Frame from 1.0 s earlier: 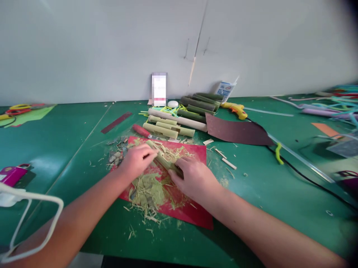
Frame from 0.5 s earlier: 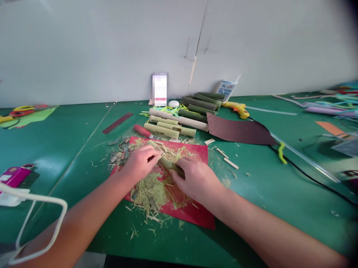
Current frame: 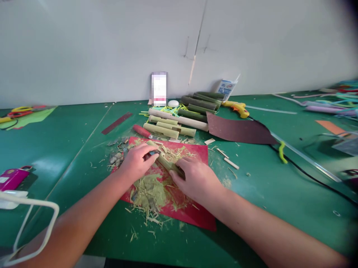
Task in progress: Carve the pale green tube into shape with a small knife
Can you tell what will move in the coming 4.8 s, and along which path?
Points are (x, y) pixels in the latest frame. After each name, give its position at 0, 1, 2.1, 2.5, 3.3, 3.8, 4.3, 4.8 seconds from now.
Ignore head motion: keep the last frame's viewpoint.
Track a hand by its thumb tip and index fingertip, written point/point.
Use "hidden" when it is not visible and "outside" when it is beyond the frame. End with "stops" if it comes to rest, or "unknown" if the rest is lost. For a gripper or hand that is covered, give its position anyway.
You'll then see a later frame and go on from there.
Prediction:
small dark gray blade: (153, 153) (144, 155) (144, 145) (151, 157) (151, 159) (153, 162) (151, 161) (148, 155)
left hand: (158, 156)/(160, 149) (153, 153)/(158, 150) (152, 144)/(153, 143) (158, 150)/(157, 156) (156, 150)/(156, 154) (156, 152)/(156, 155) (157, 152)/(157, 155) (155, 151)/(158, 149)

